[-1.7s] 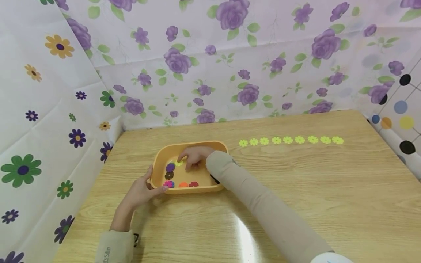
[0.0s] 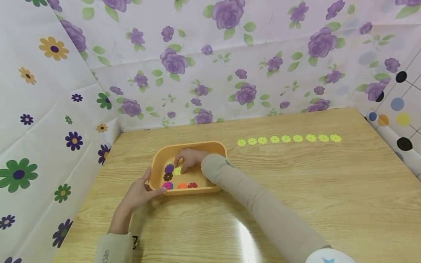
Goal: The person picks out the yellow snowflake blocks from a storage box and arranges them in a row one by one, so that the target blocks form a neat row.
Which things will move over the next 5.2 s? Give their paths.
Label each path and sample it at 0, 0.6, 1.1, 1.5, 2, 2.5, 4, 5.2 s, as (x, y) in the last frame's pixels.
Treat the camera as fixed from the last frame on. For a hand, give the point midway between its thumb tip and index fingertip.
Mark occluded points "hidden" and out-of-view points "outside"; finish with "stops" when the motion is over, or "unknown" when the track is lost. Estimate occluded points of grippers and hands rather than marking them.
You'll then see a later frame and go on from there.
yellow snowflake block: (177, 171) (177, 172) (176, 169) (178, 162) (188, 156) (202, 151) (262, 146) (339, 128)
right hand: (177, 169) (180, 169) (174, 164) (176, 157) (186, 152) (200, 146) (260, 140) (336, 123)

